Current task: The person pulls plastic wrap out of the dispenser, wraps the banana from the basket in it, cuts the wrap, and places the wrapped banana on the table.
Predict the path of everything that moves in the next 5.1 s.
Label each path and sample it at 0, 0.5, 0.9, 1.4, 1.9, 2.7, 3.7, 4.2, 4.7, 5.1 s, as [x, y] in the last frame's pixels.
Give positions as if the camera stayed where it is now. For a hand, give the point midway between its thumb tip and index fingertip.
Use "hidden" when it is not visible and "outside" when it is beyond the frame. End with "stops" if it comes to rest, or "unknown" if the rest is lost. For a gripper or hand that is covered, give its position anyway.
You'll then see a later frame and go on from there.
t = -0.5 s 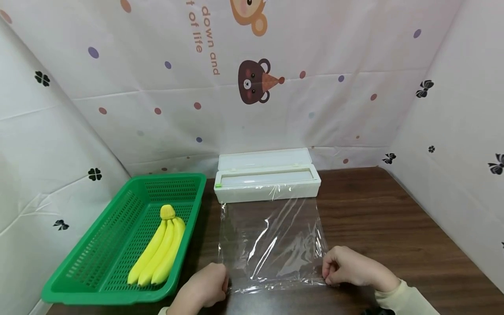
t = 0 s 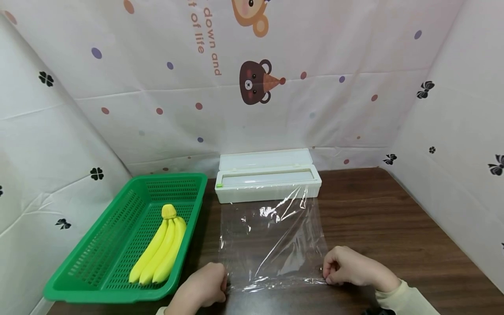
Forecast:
left hand: [218, 301] [224, 294] [228, 276] [229, 261] [229, 251] [224, 241] [217, 226] [213, 219] [205, 212] [197, 206]

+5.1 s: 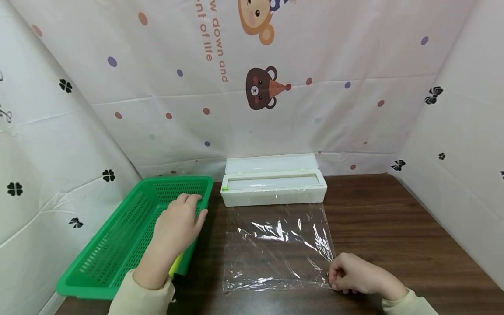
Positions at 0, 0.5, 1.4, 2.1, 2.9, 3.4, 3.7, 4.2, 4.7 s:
bunch of yellow bananas: [175, 263] [175, 263] [175, 263] [175, 263] [172, 247] [172, 247] [173, 246] [171, 246] [169, 242]
left hand: [202, 208] [194, 204] [183, 205] [179, 210] [178, 214] [173, 215] [172, 214] [170, 217] [166, 216]

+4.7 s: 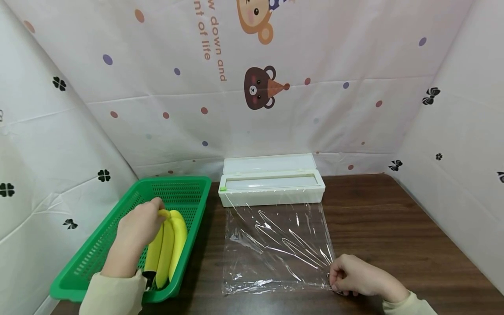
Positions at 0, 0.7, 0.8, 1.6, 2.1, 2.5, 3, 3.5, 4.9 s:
bunch of yellow bananas: [167, 245] [166, 242] [166, 242] [167, 239] [165, 236] [163, 233] [163, 228] [163, 223] [167, 213]
left hand: [163, 217] [162, 217] [162, 218] [160, 216] [158, 213] [156, 209] [154, 205] [152, 198] [153, 188]

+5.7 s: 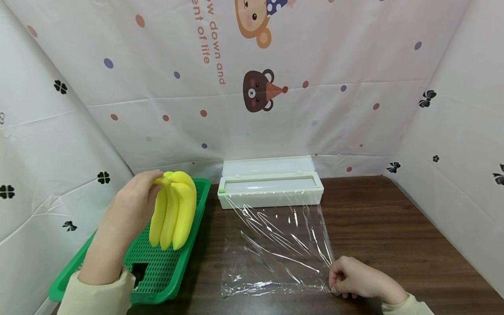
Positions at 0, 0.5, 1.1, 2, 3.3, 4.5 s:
bunch of yellow bananas: [172, 208] [177, 207] [188, 208] [200, 206] [212, 210] [230, 207]
left hand: [160, 184] [167, 185] [179, 184] [196, 184] [212, 191] [226, 191]

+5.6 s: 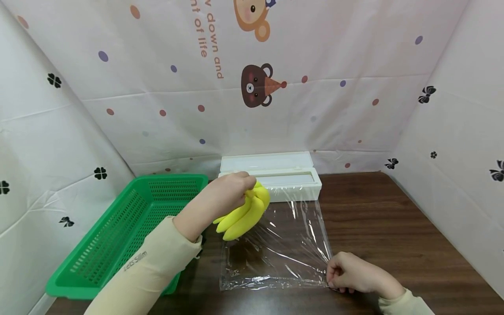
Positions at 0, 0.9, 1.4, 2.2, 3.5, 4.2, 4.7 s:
bunch of yellow bananas: [244, 211] [261, 223] [264, 224] [269, 223] [271, 219] stops
left hand: [246, 196] [271, 208] [278, 208] [294, 217] [303, 208] stops

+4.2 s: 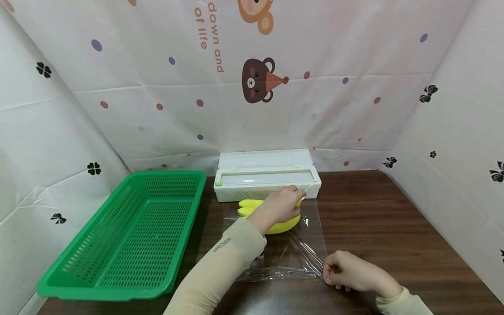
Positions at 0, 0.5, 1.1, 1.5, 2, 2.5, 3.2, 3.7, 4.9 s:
left hand: [303, 204] [305, 205] [302, 207] [299, 211] [296, 216] [293, 223] [285, 233] [280, 238] [275, 250]

